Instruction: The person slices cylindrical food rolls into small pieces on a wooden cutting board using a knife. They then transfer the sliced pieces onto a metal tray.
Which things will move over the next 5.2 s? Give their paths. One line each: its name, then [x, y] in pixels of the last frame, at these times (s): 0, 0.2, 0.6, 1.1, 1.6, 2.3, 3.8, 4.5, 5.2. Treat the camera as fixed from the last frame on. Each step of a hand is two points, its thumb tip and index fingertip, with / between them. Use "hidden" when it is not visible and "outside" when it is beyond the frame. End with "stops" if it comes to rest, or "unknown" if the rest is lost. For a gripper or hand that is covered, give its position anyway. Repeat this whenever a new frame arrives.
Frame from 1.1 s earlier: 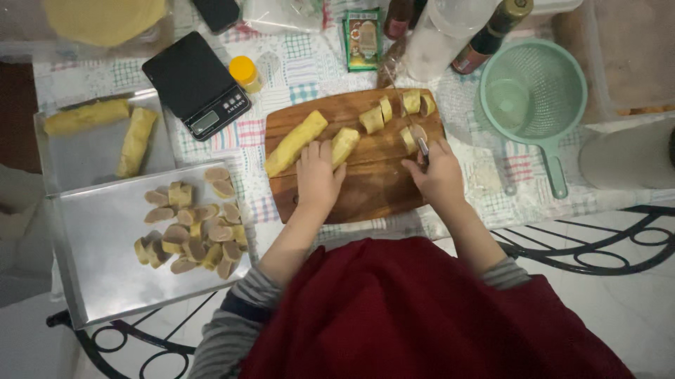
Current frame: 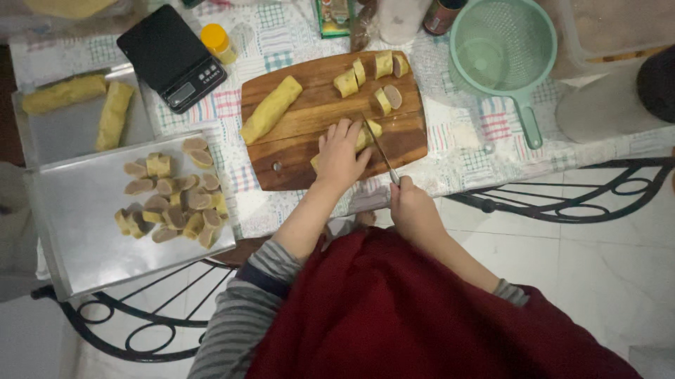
kitchen knife: [383, 155] [380, 155] [378, 149] [376, 146] [379, 149] [380, 154] [371, 154] [372, 158] [367, 155]
left hand: [367, 153]/[359, 122] [365, 147]/[361, 122] [366, 145]/[361, 122] [367, 143]/[361, 121] [365, 144]/[366, 114] [357, 152]/[367, 115] [359, 145]/[354, 125] [358, 156]/[366, 129] [354, 154]/[347, 129]
right hand: [391, 187]/[401, 192] [386, 186]/[395, 191] [384, 178]/[393, 190] [382, 174]/[389, 186] [386, 172]/[393, 187] [384, 176]/[394, 189] [376, 176]/[384, 189] [375, 171]/[386, 185] [374, 184]/[386, 196]

